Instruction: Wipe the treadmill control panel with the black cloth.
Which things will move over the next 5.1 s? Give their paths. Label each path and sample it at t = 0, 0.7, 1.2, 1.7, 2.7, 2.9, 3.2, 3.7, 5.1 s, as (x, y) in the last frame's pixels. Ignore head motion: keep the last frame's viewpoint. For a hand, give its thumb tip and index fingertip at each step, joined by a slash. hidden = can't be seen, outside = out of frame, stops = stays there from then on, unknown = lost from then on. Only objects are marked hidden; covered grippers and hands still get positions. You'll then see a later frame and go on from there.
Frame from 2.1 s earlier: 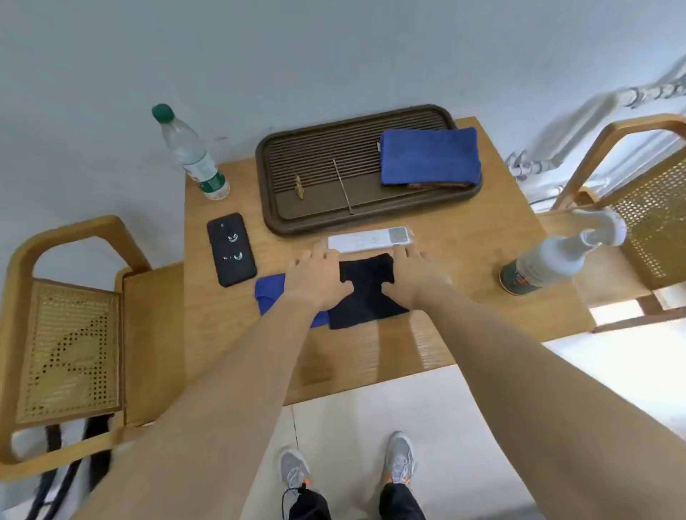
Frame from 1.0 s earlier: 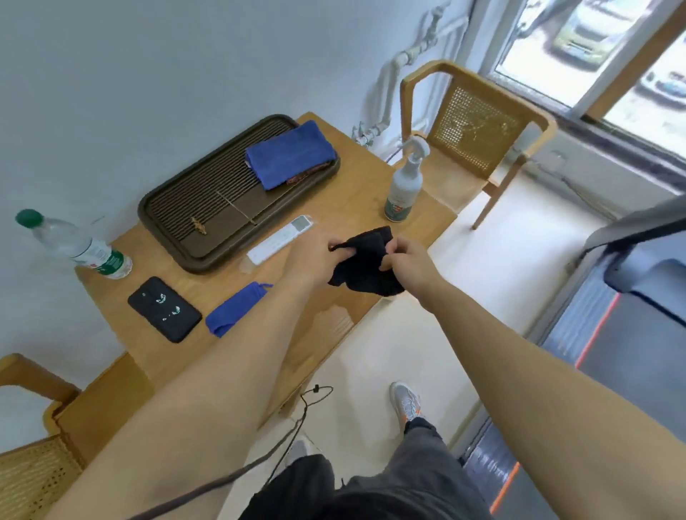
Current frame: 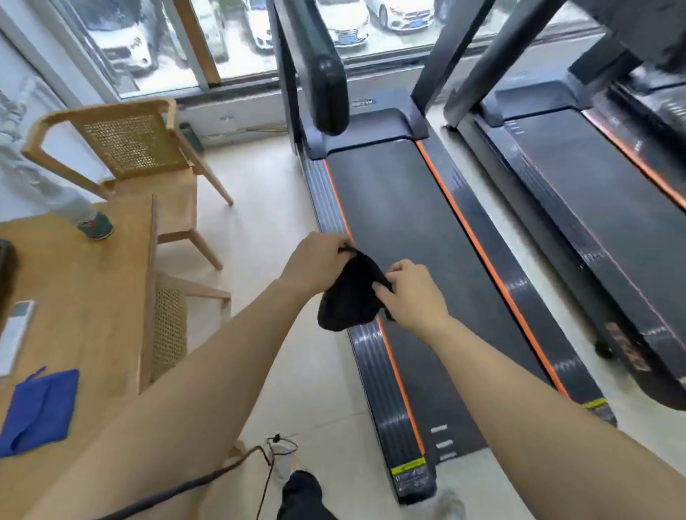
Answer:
black cloth: (353, 292) (615, 186) (529, 69) outside outside outside outside outside outside
left hand: (346, 251)/(352, 252) (602, 112)/(560, 139) (514, 11)/(494, 44) outside outside outside outside outside outside
right hand: (375, 285)/(388, 302) (682, 145)/(667, 174) (561, 20)/(562, 35) outside outside outside outside outside outside

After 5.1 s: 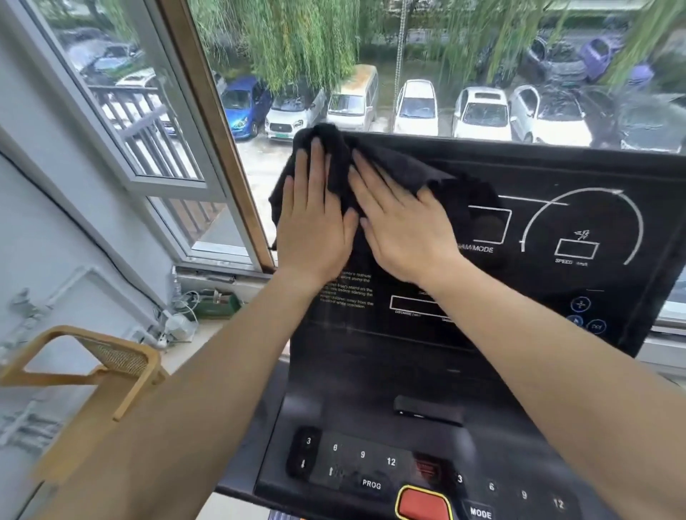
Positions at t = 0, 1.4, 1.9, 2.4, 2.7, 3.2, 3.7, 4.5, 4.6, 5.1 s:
black cloth: (354, 188) (564, 210) (501, 319) (384, 303) (544, 317) (415, 297) (379, 352) (361, 375) (357, 373) (506, 388)
left hand: (350, 208)/(326, 160) (552, 235)/(544, 173) (481, 347)/(495, 303) (376, 321)/(353, 276) (534, 340)/(537, 288) (396, 320)/(396, 278) (371, 381)/(363, 343) (341, 360)/(349, 352) (338, 359)/(343, 353) (470, 371)/(486, 366)
right hand: (367, 212)/(362, 163) (568, 241)/(604, 183) (494, 349)/(510, 315) (399, 343)/(391, 299) (543, 350)/(562, 309) (415, 323)/(424, 283) (400, 379)/(389, 337) (373, 403)/(375, 363) (368, 403)/(370, 360) (545, 380)/(534, 370)

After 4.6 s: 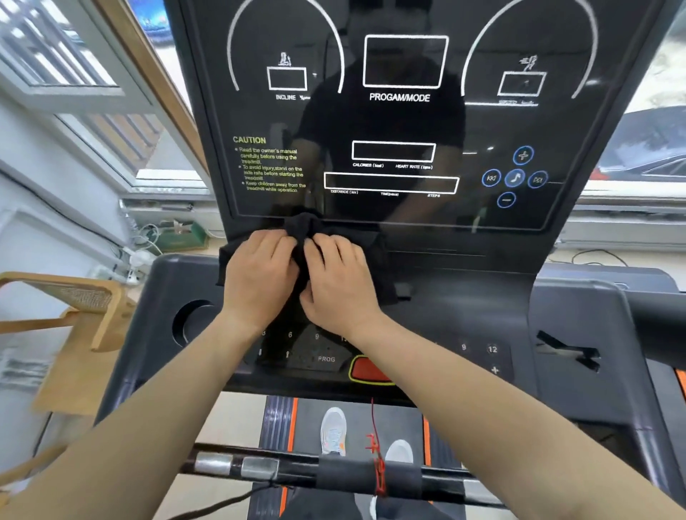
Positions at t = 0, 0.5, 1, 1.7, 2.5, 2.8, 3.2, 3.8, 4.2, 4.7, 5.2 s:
black cloth: (301, 263) (447, 255) (332, 236) (480, 345) (418, 357) (296, 358) (279, 334) (317, 315) (280, 316) (394, 305) (264, 295)
left hand: (278, 252)/(285, 245) (411, 242)/(427, 237) (318, 235)/(310, 214) (481, 362)/(477, 323) (425, 389)/(412, 347) (301, 386)/(292, 353) (279, 348)/(278, 317) (315, 324)/(318, 291) (278, 319)/(275, 286) (384, 327)/(386, 307) (254, 282)/(236, 239)
right hand: (314, 289)/(314, 249) (485, 242)/(476, 235) (353, 219)/(345, 217) (488, 374)/(498, 340) (431, 403)/(430, 355) (304, 403)/(313, 347) (281, 376)/(299, 326) (322, 340)/(343, 298) (291, 336)/(298, 292) (412, 331)/(421, 298) (276, 291)/(272, 244)

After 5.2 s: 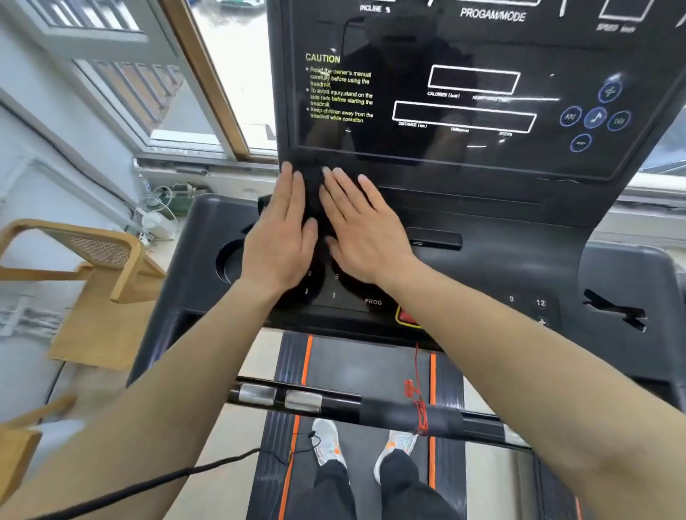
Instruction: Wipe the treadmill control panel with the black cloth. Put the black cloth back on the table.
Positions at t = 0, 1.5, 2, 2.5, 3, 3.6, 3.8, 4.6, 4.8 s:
black cloth: (317, 232) (472, 258) (386, 290) (458, 321) (345, 342) (294, 515) outside outside hidden
left hand: (309, 217)/(294, 170) (447, 256)/(458, 251) (384, 267)/(372, 270) (445, 321)/(447, 310) (336, 351)/(326, 346) outside outside unknown
right hand: (329, 229)/(328, 180) (515, 263)/(521, 240) (391, 326)/(400, 285) (458, 350)/(480, 320) (363, 362)/(357, 330) (310, 460)/(285, 471) outside outside unknown

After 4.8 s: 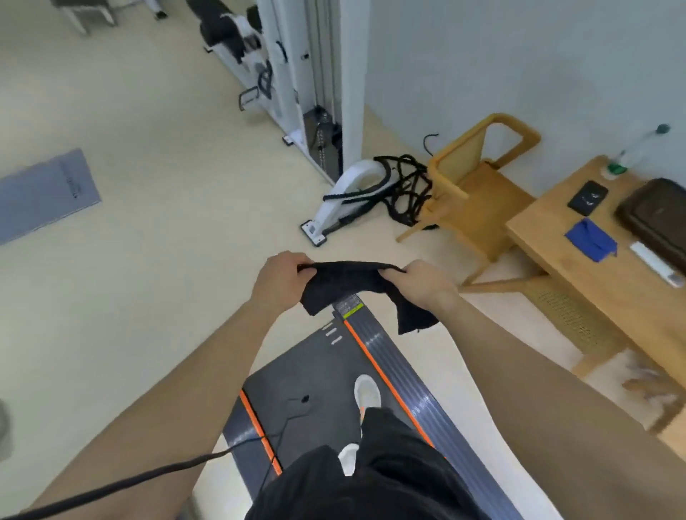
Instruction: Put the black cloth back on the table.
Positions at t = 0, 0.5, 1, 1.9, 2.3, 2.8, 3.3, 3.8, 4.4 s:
black cloth: (357, 283) (232, 199) (221, 160) (347, 125) (415, 149) (518, 193) (621, 213) (650, 248) (662, 266)
left hand: (308, 269)/(315, 271) (193, 194)/(206, 193) (216, 134)/(220, 140) (340, 110)/(343, 116) (423, 125)/(429, 132) (523, 171)/(530, 181) (630, 198)/(637, 213) (659, 236)/(678, 225) (665, 255)/(658, 255)
right hand: (382, 268)/(402, 292) (252, 186)/(247, 186) (231, 137)/(229, 139) (366, 129)/(364, 124) (430, 161)/(429, 161) (528, 200)/(526, 201) (662, 215)/(652, 229) (662, 267)/(683, 276) (685, 269)/(676, 274)

